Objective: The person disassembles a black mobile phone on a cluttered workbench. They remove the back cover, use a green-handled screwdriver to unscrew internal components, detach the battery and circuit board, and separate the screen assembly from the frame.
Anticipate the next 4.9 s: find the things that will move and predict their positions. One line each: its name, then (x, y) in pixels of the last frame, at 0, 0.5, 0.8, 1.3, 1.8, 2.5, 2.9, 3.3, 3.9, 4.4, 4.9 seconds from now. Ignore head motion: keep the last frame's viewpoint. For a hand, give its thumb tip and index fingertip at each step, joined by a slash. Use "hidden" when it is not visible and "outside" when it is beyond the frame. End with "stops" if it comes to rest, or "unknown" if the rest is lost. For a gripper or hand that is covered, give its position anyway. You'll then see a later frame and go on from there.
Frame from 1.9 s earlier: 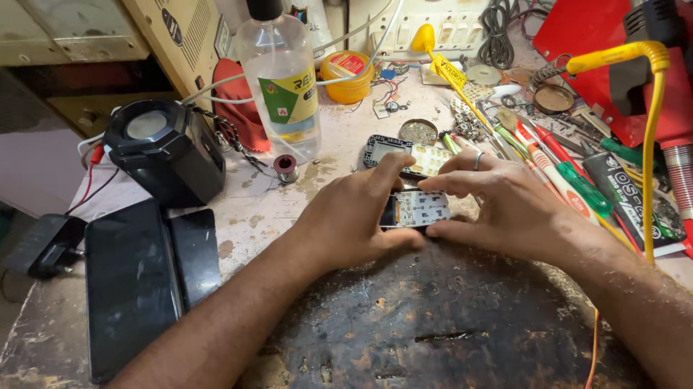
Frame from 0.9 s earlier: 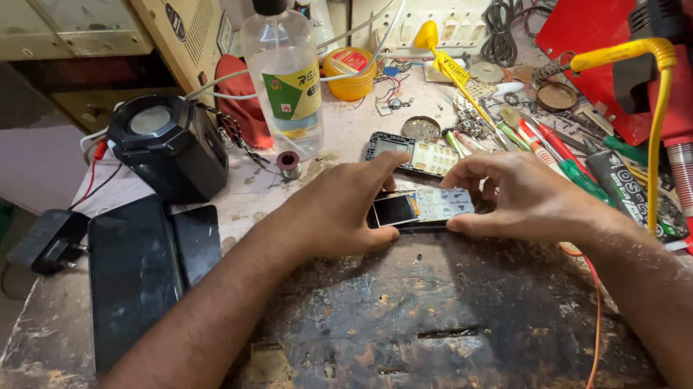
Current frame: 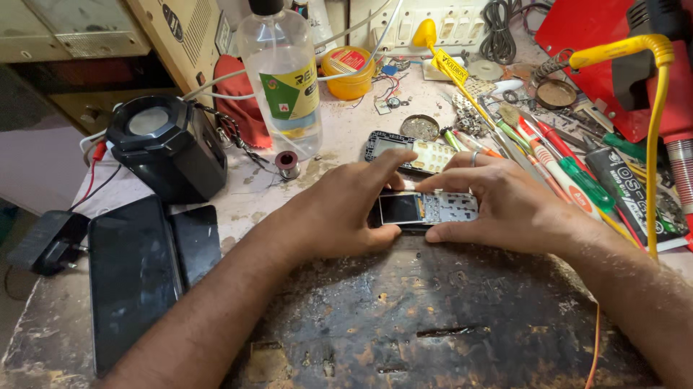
blue phone circuit board with screen and white keypad contacts: (427, 207) (435, 205) (436, 198) (437, 189) (435, 176) (403, 208) (401, 219) (407, 230) (410, 238) (406, 242) (409, 246)
black phone back frame: (409, 227) (409, 221) (411, 215) (413, 199) (429, 186) (398, 205) (398, 205) (401, 223) (413, 233) (408, 233) (410, 241)
metal tweezers: hidden hidden hidden hidden hidden hidden hidden (545, 107) (513, 156) (498, 174) (492, 138)
left hand: (394, 234)/(411, 152) (403, 232)/(413, 137) (418, 238)/(404, 112) (422, 218)/(384, 129) (422, 182)/(396, 117) (394, 147)/(421, 165) (423, 182)/(436, 156) (414, 212)/(447, 171) (428, 220)/(456, 193) (450, 235)/(448, 214) (451, 245)/(455, 227)
right hand: (430, 243)/(420, 190) (436, 235)/(426, 180) (433, 230)/(426, 183) (435, 215)/(434, 173) (440, 199)/(439, 173) (517, 145)/(518, 140) (499, 181)/(492, 162) (520, 119)/(512, 109) (458, 172)/(480, 155) (446, 181)/(459, 168) (465, 161)/(471, 147)

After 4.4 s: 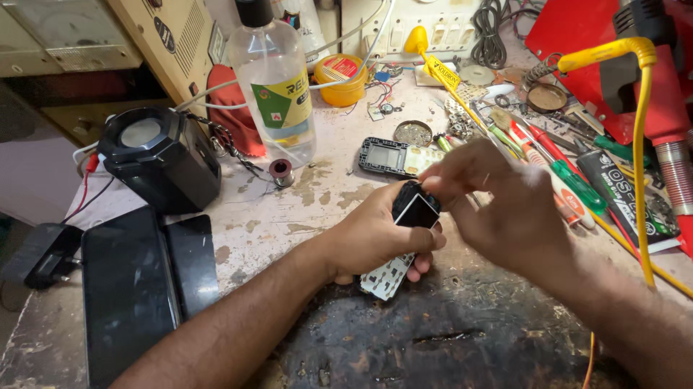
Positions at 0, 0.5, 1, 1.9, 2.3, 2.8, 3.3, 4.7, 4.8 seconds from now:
blue phone circuit board with screen and white keypad contacts: (400, 249) (402, 252) (403, 237) (399, 217) (407, 218) (416, 222) (426, 209) (424, 238) (423, 238)
black phone back frame: (400, 240) (402, 248) (399, 229) (391, 217) (380, 218) (352, 193) (303, 212) stops
metal tweezers: (487, 179) (480, 143) (513, 117) (430, 183) (430, 177) (431, 179) (439, 166) (441, 171) (444, 170)
small black plastic speaker holder: hidden hidden hidden hidden (406, 178) (400, 188) (412, 171) (423, 199) (423, 199)
left hand: (442, 241)/(440, 219) (443, 251)/(447, 232) (434, 228)/(440, 193) (413, 176)/(405, 168) (397, 168)/(397, 165) (352, 208)/(341, 178) (400, 193)/(416, 161) (410, 222)/(418, 181) (411, 221)/(418, 182)
right hand: (436, 187)/(448, 174) (455, 167)/(460, 153) (491, 144)/(472, 130) (413, 219)/(395, 189) (422, 211)/(402, 193) (426, 209)/(411, 199) (437, 195)/(417, 173) (438, 190)/(433, 172) (442, 186)/(434, 173)

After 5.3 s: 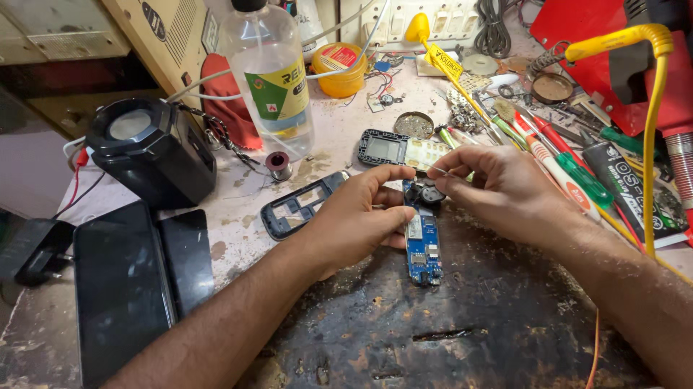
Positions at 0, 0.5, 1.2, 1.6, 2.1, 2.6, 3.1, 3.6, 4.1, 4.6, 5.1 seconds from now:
blue phone circuit board with screen and white keypad contacts: (422, 232) (415, 226) (411, 235) (402, 223) (403, 218) (406, 227) (406, 229) (403, 232) (407, 229) (437, 237) (423, 213)
metal tweezers: (453, 175) (447, 169) (493, 129) hidden hidden hidden hidden hidden hidden hidden hidden
small black plastic speaker holder: (423, 192) (418, 189) (427, 196) (425, 187) (423, 182) (422, 188) (427, 195) (455, 144) (450, 148) (443, 153) (436, 158)
left hand: (412, 214)/(419, 180) (402, 203)/(411, 170) (400, 212)/(422, 180) (399, 200)/(418, 170) (397, 190)/(414, 170) (403, 203)/(406, 174) (400, 212)/(400, 171) (404, 210)/(404, 171) (398, 210)/(407, 172) (416, 213)/(400, 196) (401, 206)/(394, 184)
right hand: (434, 184)/(430, 183) (434, 188)/(422, 174) (498, 150)/(504, 136) (459, 163)/(450, 146) (445, 208)/(421, 164) (438, 211)/(414, 169) (438, 220)/(429, 180) (466, 166)/(451, 130) (427, 213)/(427, 188) (429, 188)/(421, 156) (428, 245)/(429, 198)

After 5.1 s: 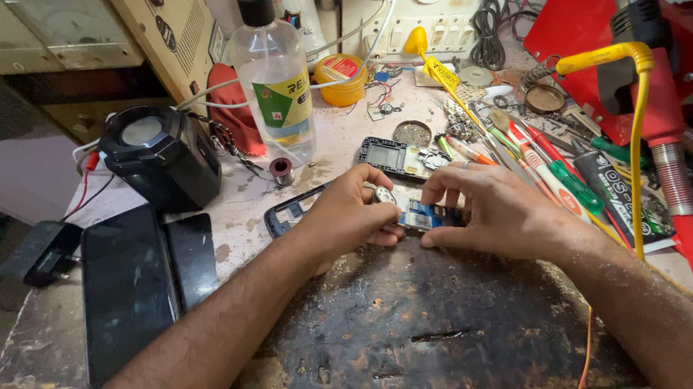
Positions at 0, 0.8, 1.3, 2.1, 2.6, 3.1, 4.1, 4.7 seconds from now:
yellow soldering iron: (586, 61) (586, 61) (629, 23) (569, 91) (550, 152) (544, 149) stops
left hand: (398, 209)/(392, 188) (394, 216)/(393, 199) (393, 217)/(391, 206) (393, 208)/(389, 188) (390, 209)/(387, 192) stops
right hand: (425, 247)/(425, 202) (529, 103)/(571, 94) (585, 41)/(601, 34) (548, 85)/(548, 86) (535, 146)/(546, 146) (517, 149)/(527, 147) (526, 142)/(533, 145) (515, 144)/(526, 146)

